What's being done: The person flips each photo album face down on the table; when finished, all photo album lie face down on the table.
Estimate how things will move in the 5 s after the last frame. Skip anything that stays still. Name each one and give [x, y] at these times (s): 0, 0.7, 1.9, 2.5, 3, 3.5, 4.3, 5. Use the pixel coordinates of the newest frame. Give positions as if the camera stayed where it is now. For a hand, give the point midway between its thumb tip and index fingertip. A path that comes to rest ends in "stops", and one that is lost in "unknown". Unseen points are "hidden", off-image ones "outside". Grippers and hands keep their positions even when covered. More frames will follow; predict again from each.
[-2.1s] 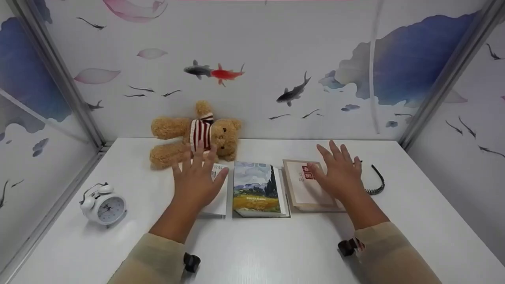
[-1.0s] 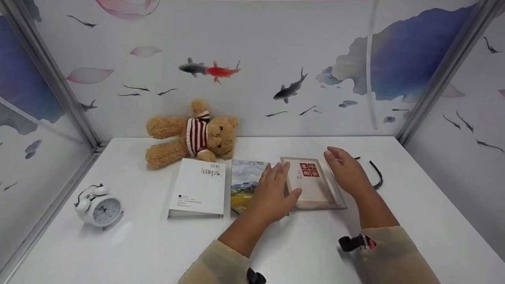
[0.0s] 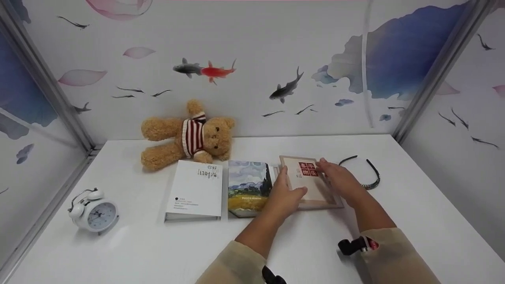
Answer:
beige photo album with red seal: [311, 182] [304, 178] [308, 172] [312, 173] [319, 173] [315, 178] [314, 181] [314, 182]
left hand: [298, 175] [294, 166] [309, 165] [311, 169] [317, 183] [314, 187] [309, 195] [289, 168]
right hand: [321, 161] [310, 165] [314, 154] [324, 155] [335, 154] [333, 161] [331, 170] [314, 163]

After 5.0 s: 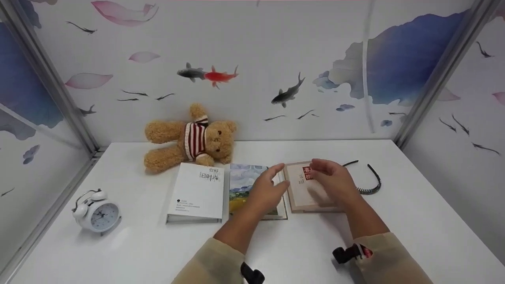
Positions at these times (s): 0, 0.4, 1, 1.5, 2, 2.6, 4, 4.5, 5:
landscape painting photo album: [256, 191] [256, 191] [256, 191] [256, 192] [253, 189] [249, 181] [253, 182] [254, 181] [257, 182]
left hand: [290, 172] [248, 164] [230, 174] [235, 179] [235, 174] [238, 165] [249, 169] [250, 175] [254, 186]
right hand: [315, 167] [286, 166] [269, 170] [270, 175] [265, 177] [256, 177] [261, 168] [264, 167] [267, 166]

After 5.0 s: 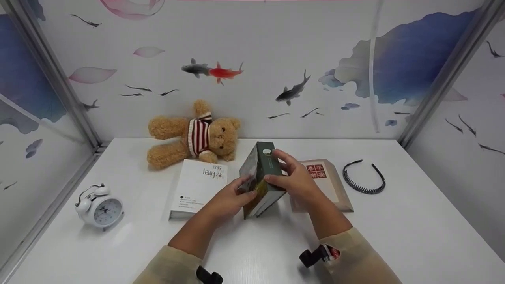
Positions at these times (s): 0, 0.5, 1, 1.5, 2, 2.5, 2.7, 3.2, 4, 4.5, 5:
left hand: [258, 184] [261, 190] [259, 191] [260, 194] [260, 195] [255, 185] [244, 173] [196, 166] [186, 183] [186, 184] [184, 175]
right hand: [272, 164] [280, 163] [280, 167] [279, 169] [278, 172] [277, 165] [266, 164] [232, 169] [217, 181] [215, 184] [212, 184]

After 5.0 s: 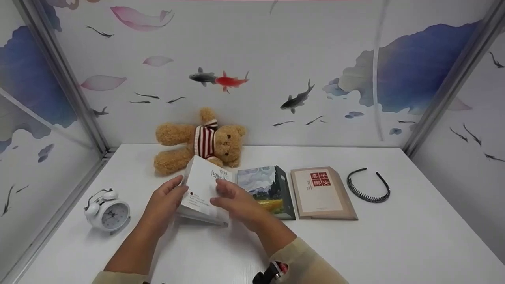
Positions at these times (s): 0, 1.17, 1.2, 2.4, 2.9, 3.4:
left hand: [189, 181] [203, 186] [203, 187] [200, 193] stops
right hand: [217, 190] [222, 179] [223, 179] [220, 187] [220, 192] [221, 194]

